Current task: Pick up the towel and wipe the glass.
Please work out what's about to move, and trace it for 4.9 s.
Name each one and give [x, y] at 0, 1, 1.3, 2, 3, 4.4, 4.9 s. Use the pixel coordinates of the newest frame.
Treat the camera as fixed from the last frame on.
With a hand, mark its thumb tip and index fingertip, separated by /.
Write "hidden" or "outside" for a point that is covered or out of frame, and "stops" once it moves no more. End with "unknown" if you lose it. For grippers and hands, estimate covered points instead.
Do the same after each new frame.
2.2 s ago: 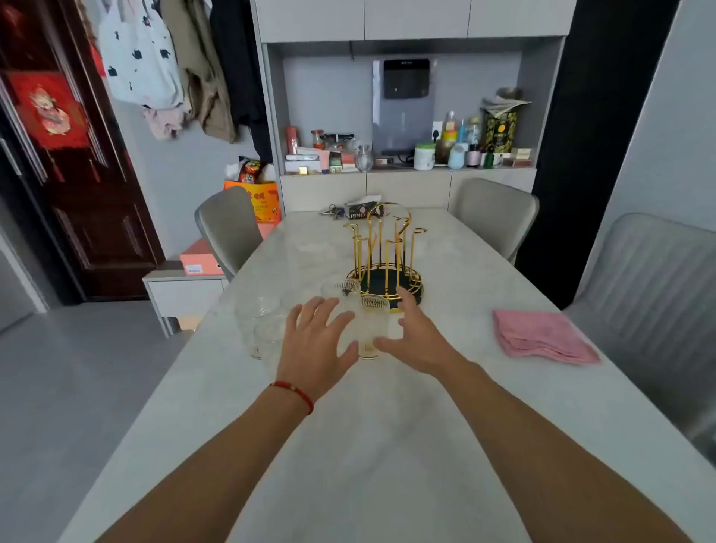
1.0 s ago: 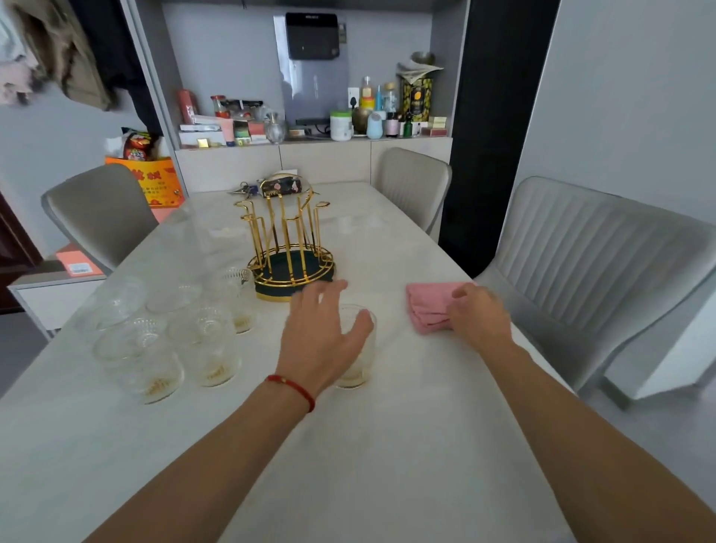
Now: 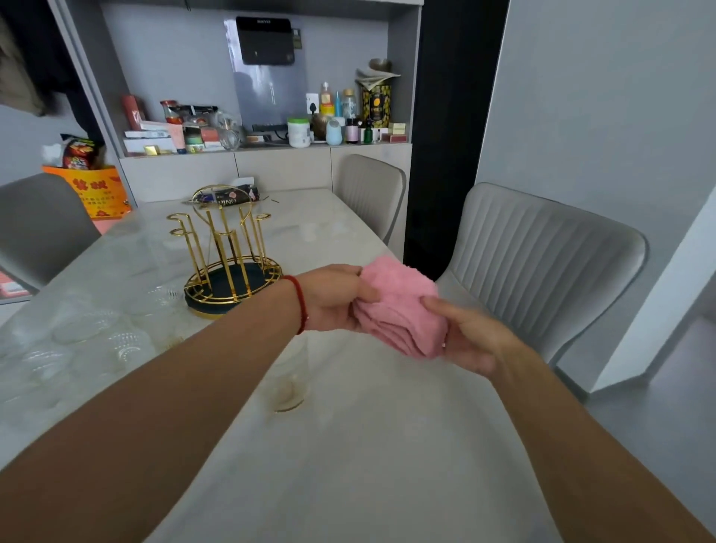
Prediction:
pink towel: [401, 307] [340, 424] [378, 420] [282, 341] [297, 352] [305, 363] [306, 362]
clear ribbed drinking glass: [286, 375] [286, 375] [286, 375] [254, 340] [263, 357] [282, 356] [287, 348]
left hand: [377, 304]/[390, 293] [276, 377]/[290, 395] [242, 372]/[244, 335] [288, 365]/[267, 343] [289, 383]/[252, 372] [270, 365]/[298, 379] [261, 348]/[301, 383]
right hand: [418, 304]/[409, 307] [392, 352]/[301, 377] [424, 371]/[357, 378] [287, 333]/[273, 315] [274, 331]/[283, 328] [286, 324]/[277, 324] [291, 326]/[277, 327]

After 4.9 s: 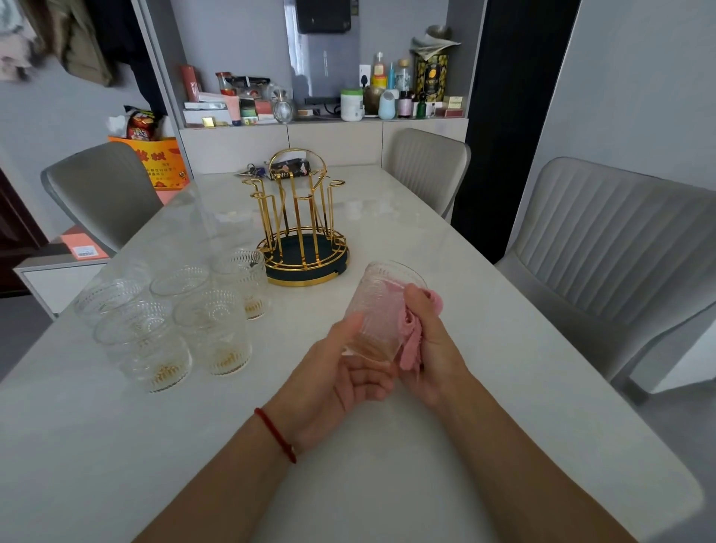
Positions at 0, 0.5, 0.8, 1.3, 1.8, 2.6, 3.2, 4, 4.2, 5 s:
pink towel: [411, 325] [408, 331] [412, 326] [405, 314] [414, 319] [408, 326] [406, 330] [427, 314] [442, 314] [362, 321]
clear ribbed drinking glass: [383, 311] [384, 306] [375, 296] [378, 297] [386, 312] [377, 308] [378, 307] [360, 333] [362, 336] [312, 333]
left hand: [362, 308]/[395, 348] [361, 310]/[383, 334] [346, 309]/[379, 315] [379, 327]/[361, 320] [361, 316]/[400, 332] [352, 309]/[402, 347] [358, 312]/[398, 336] [344, 335]/[359, 332] [341, 332]/[356, 332] [299, 314]/[321, 315]
right hand: [398, 286]/[366, 291] [386, 292]/[366, 299] [401, 280]/[379, 285] [384, 284]/[372, 320] [420, 274]/[375, 285] [410, 283]/[367, 293] [392, 292]/[366, 295] [465, 264]/[414, 274] [485, 273]/[433, 280] [351, 364]/[340, 340]

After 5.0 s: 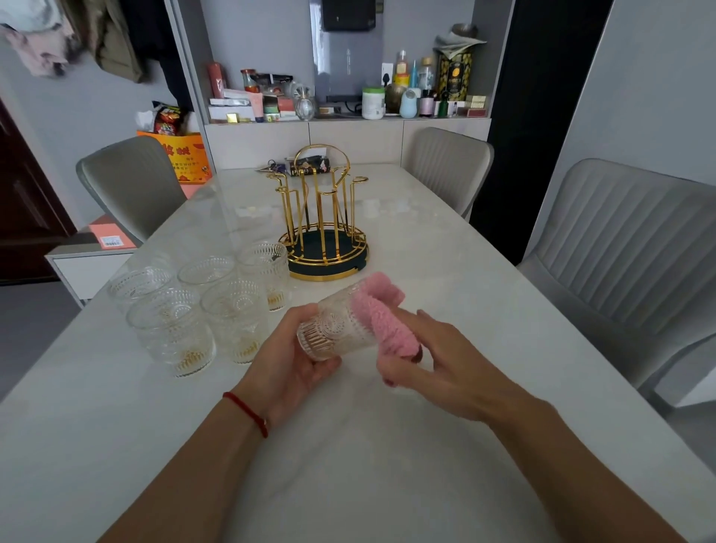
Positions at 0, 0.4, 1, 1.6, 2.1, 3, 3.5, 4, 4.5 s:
pink towel: [385, 317] [354, 366] [356, 358] [356, 352] [369, 370] [367, 378] [362, 370] [368, 357] [363, 351]
clear ribbed drinking glass: [339, 325] [356, 349] [356, 344] [354, 342] [361, 359] [361, 370] [361, 366] [364, 348] [358, 346]
left hand: [320, 308]/[341, 310] [325, 310]/[350, 319] [313, 294]/[335, 309] [326, 303]/[343, 312] [332, 306]/[341, 331] [332, 315]/[352, 334] [332, 310]/[344, 334] [334, 303]/[359, 316] [329, 302]/[356, 290]
right hand: [373, 358]/[363, 335] [345, 418]/[346, 376] [333, 388]/[324, 361] [343, 382]/[329, 370] [392, 330]/[359, 385] [372, 397]/[373, 404] [364, 382]/[352, 386] [380, 366]/[356, 351] [378, 366]/[352, 359]

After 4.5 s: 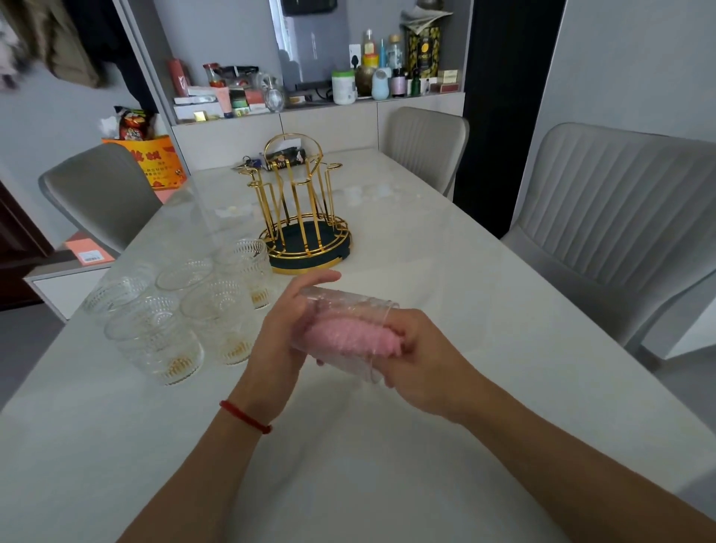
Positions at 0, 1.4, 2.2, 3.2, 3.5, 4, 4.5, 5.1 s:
pink towel: [351, 337] [344, 345] [342, 358] [343, 333] [344, 340] [344, 338] [372, 340] [375, 337]
left hand: [311, 292]/[338, 278] [318, 300]/[342, 320] [316, 298]/[340, 313] [294, 288]/[342, 294] [302, 296]/[335, 299] [303, 292]/[327, 306] [295, 296]/[332, 299] [322, 295]/[350, 313]
right hand: [368, 350]/[341, 347] [359, 353]/[354, 351] [361, 361]/[350, 365] [343, 339]/[335, 338] [338, 342]/[323, 343] [343, 336]/[341, 344] [379, 314]/[354, 311] [386, 314]/[362, 310]

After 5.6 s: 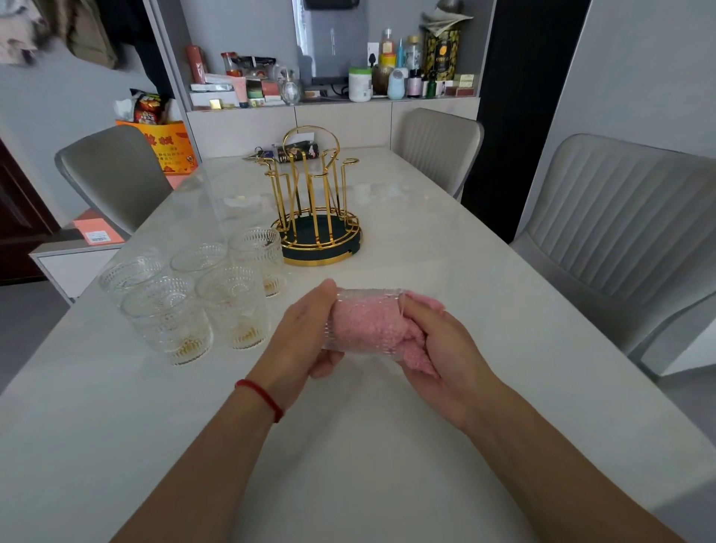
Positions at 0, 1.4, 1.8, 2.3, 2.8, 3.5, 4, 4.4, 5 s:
pink towel: [389, 327] [435, 290] [381, 305] [410, 312] [408, 311] [412, 315] [425, 313] [428, 318] [419, 323]
clear ribbed drinking glass: [366, 321] [340, 304] [330, 301] [363, 305] [358, 316] [364, 320] [371, 311] [378, 309] [367, 321]
left hand: [333, 282]/[356, 307] [295, 281]/[341, 282] [299, 270]/[321, 276] [336, 299]/[344, 273] [328, 287]/[356, 308] [326, 282]/[355, 307] [340, 292]/[357, 285] [338, 290]/[355, 280] [337, 286]/[351, 315]
right hand: [396, 302]/[376, 297] [447, 273]/[418, 268] [379, 294]/[373, 269] [394, 297]/[389, 302] [394, 304]/[395, 310] [399, 301]/[401, 313] [411, 297]/[415, 320] [414, 297]/[410, 315] [403, 311]/[406, 307]

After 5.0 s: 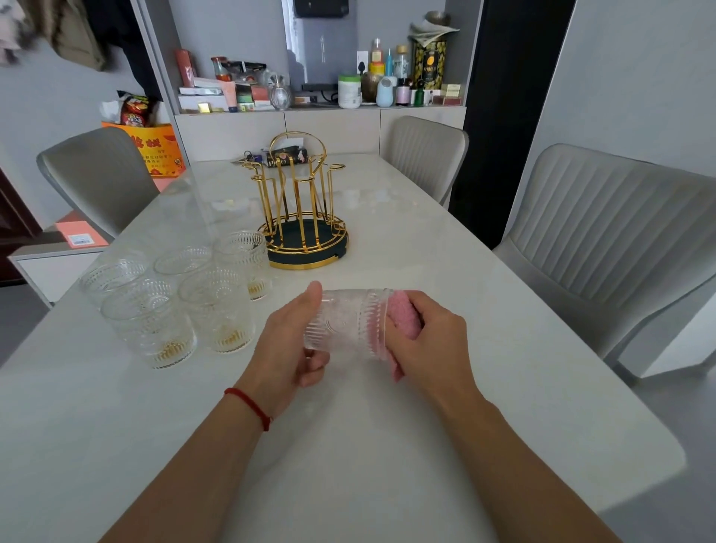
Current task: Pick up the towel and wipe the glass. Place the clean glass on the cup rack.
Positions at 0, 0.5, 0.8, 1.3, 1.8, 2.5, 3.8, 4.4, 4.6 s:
pink towel: [401, 325] [403, 298] [359, 293] [351, 308] [414, 266] [439, 280] [322, 338] [286, 373] [296, 368]
clear ribbed drinking glass: [349, 324] [313, 292] [310, 300] [301, 308] [337, 248] [347, 140] [331, 186] stops
left hand: [320, 289]/[334, 317] [285, 261]/[302, 257] [350, 325]/[306, 244] [354, 332]/[305, 240] [363, 269]/[321, 212] [360, 132]/[325, 112] [277, 288]/[296, 293] [253, 334]/[265, 325] [266, 320]/[278, 330]
right hand: [385, 314]/[388, 310] [416, 280]/[398, 285] [336, 292]/[333, 271] [327, 317]/[315, 288] [395, 246]/[390, 247] [457, 243]/[423, 259] [359, 293]/[323, 315] [327, 305]/[296, 336] [307, 349]/[306, 339]

